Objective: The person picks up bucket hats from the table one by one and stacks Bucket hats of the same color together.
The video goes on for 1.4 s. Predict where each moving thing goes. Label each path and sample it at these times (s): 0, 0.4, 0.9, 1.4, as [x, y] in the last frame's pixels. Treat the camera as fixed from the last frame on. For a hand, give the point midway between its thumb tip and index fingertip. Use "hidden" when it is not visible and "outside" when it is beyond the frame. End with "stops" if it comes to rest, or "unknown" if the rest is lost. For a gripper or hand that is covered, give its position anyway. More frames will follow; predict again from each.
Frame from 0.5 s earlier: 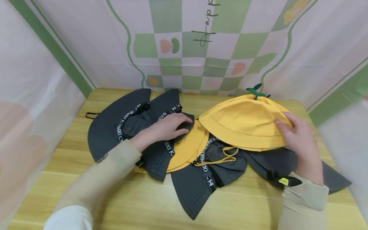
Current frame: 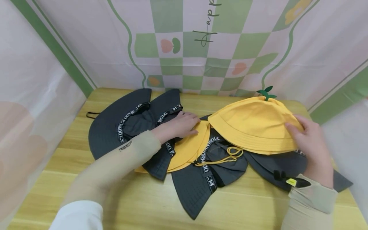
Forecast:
yellow bucket hat with green sprout: [190, 147] [190, 146] [190, 143] [191, 136]
left hand: [208, 127] [209, 124] [207, 121] [203, 111]

